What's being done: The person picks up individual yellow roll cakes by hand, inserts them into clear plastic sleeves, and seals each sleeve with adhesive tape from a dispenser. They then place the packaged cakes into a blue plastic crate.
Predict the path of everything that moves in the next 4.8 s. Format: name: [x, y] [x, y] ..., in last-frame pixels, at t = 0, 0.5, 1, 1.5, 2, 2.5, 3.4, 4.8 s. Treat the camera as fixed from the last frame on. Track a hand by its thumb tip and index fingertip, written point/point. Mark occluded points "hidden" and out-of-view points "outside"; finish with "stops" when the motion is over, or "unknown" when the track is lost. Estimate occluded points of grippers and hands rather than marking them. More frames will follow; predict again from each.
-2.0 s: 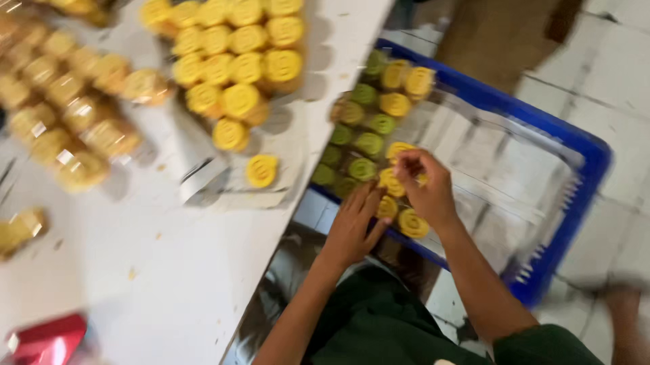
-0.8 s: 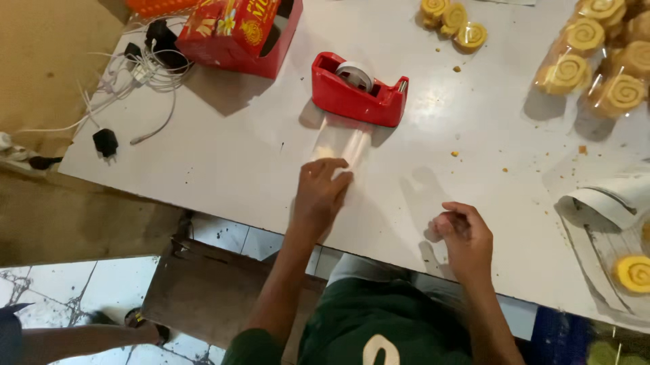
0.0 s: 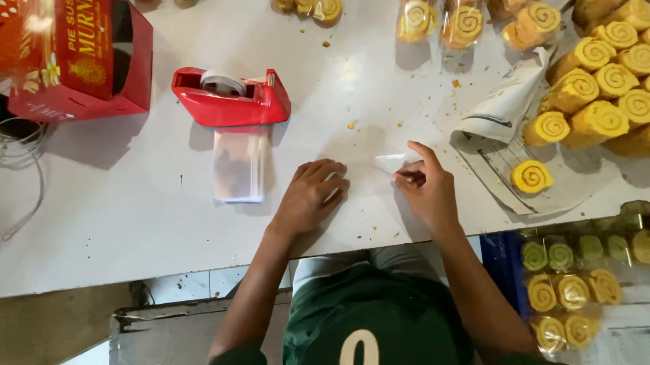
yellow roll cake slice: [531, 176] [531, 176] [419, 182] [365, 178] [364, 176] [358, 176] stops
clear plastic sleeve: [376, 165] [367, 182] [367, 182] [367, 182] [373, 181] [364, 178] [367, 180] [372, 176]
left hand: [344, 195]/[344, 189] [348, 198]/[351, 194] [349, 198]/[349, 190] [343, 196]/[337, 175] [342, 187]/[340, 163] [344, 184]/[347, 165] [346, 185]/[357, 175] [348, 192]/[355, 180]
right hand: [398, 179]/[410, 145] [521, 195]/[572, 163] [414, 204]/[435, 154] [364, 200]/[365, 156] [389, 185]/[393, 175] [375, 182]/[372, 151] [369, 173]/[371, 163] [276, 76]/[283, 82]

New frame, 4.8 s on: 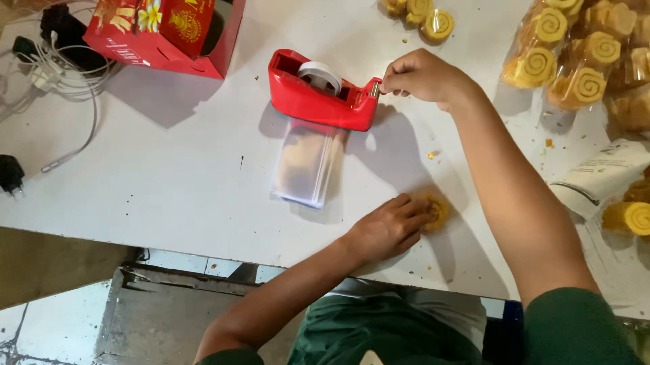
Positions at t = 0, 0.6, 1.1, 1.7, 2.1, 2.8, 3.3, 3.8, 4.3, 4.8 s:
yellow roll cake slice: [434, 211] [435, 213] [435, 212] [438, 213] [437, 213] [440, 212] [442, 212] [521, 299] outside outside
clear plastic sleeve: [434, 211] [432, 213] [429, 210] [431, 211] [431, 211] [434, 210] [434, 209] [510, 290] outside outside
piece of clear tape: [378, 89] [406, 112] [439, 204] [439, 207] [435, 206] hidden hidden hidden hidden hidden
left hand: [422, 228]/[433, 218] [422, 224]/[434, 219] [426, 225]/[438, 219] [426, 227]/[439, 220] [426, 227]/[438, 219] [425, 228]/[436, 222] [428, 222]/[436, 207] [514, 301]/[510, 269] outside outside
right hand: [383, 87]/[387, 96] [413, 114]/[407, 111] [455, 213]/[444, 203] [458, 217]/[445, 205] [450, 215]/[441, 205] [438, 213]/[453, 193] [439, 227]/[452, 205] [536, 318]/[539, 295] outside outside

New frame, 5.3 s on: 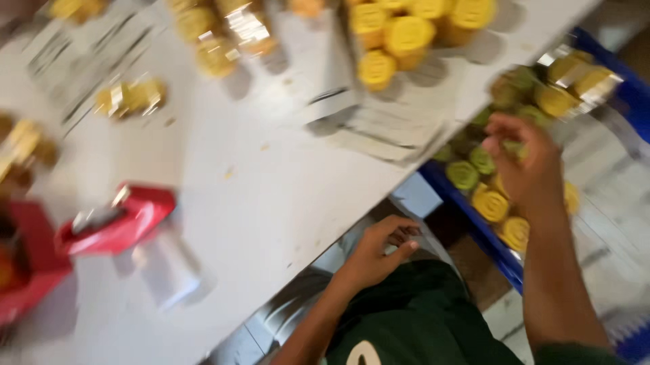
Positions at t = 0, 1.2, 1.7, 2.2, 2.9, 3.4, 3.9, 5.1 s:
yellow roll cake slice: [377, 68] [377, 68] [377, 68] [377, 68] [384, 74] [292, 206] [279, 210] [259, 219]
clear plastic sleeve: hidden [234, 246] [291, 198] [298, 206] [298, 206] [298, 206] [298, 206] [283, 208]
left hand: [416, 242]/[419, 226] [192, 287]/[192, 280] [253, 246]/[253, 231] [255, 245]/[259, 232] [256, 244]/[261, 231] [256, 244]/[257, 231] [251, 243]/[252, 234] [231, 248]/[222, 227]
right hand: [489, 140]/[493, 120] [265, 222]/[265, 199] [291, 209]/[282, 178] [370, 99]/[391, 75] [367, 95]/[386, 67] [285, 234]/[280, 200] [275, 233]/[262, 199] [273, 216]/[257, 214]

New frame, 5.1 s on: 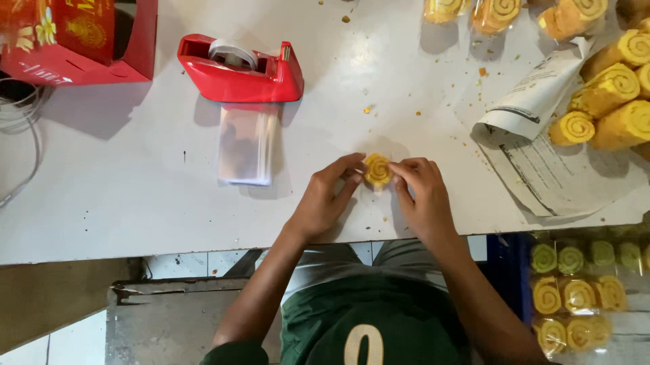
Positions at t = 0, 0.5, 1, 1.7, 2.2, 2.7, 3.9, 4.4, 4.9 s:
piece of clear tape: hidden hidden hidden hidden [288, 53] [289, 53] [389, 164] [388, 163] [384, 164]
left hand: [359, 178]/[363, 155] [363, 185]/[371, 177] [363, 186]/[372, 174] [364, 190]/[370, 176] [360, 187]/[367, 176] [360, 185]/[371, 174] stops
right hand: [400, 177]/[388, 165] [387, 175]/[391, 163] [394, 165]/[389, 158] [270, 50]/[275, 57] [294, 50]/[295, 57] [295, 51]/[295, 56] [402, 172]/[394, 163] [400, 172]/[391, 162] [390, 169]/[387, 160]

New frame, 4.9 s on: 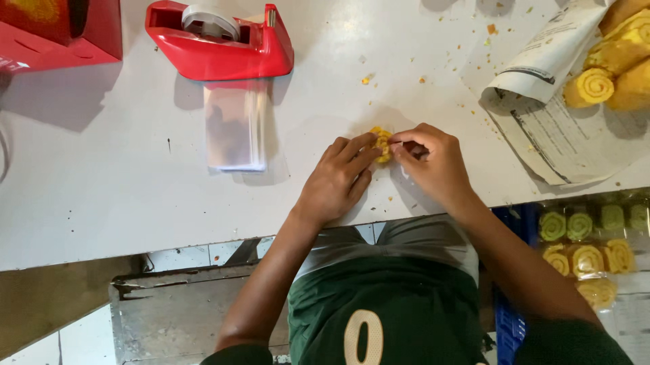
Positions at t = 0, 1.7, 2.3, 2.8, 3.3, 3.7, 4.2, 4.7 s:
yellow roll cake slice: [381, 144] [557, 213] [620, 289] [623, 294] stops
clear plastic sleeve: [382, 145] [559, 212] [623, 289] stops
clear plastic sleeve: hidden hidden hidden hidden hidden hidden [257, 128] [380, 136]
right hand: [396, 146]/[392, 137] [543, 209]/[567, 183] [617, 291]/[628, 282] outside [423, 179]/[423, 154] [359, 172]/[359, 154] [375, 154]/[370, 141] [411, 140]/[437, 95]

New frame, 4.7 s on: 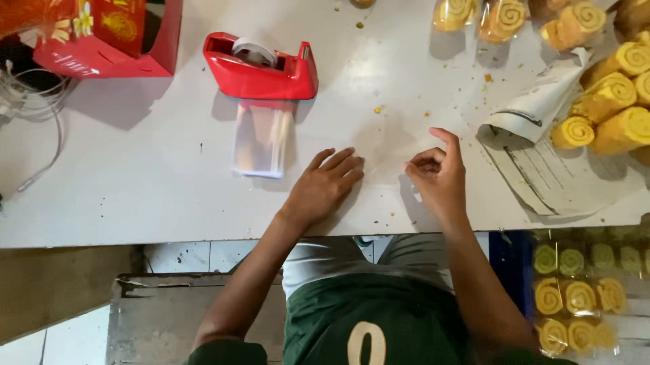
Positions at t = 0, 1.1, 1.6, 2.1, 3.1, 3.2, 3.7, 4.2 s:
yellow roll cake slice: [575, 132] [575, 132] [571, 139] [574, 150] [408, 170] [393, 169] stops
left hand: [352, 179]/[362, 174] [371, 185]/[375, 178] [371, 184]/[376, 178] [372, 185]/[376, 178] [366, 182]/[366, 174] [365, 180]/[365, 174] [365, 180]/[364, 171] [359, 172]/[352, 150]
right hand: [409, 168]/[433, 132] [574, 143]/[627, 136] [553, 139]/[596, 135] [557, 152]/[592, 140] [395, 186]/[407, 151] [383, 184]/[393, 152] [388, 188]/[398, 152] [425, 181]/[437, 161]

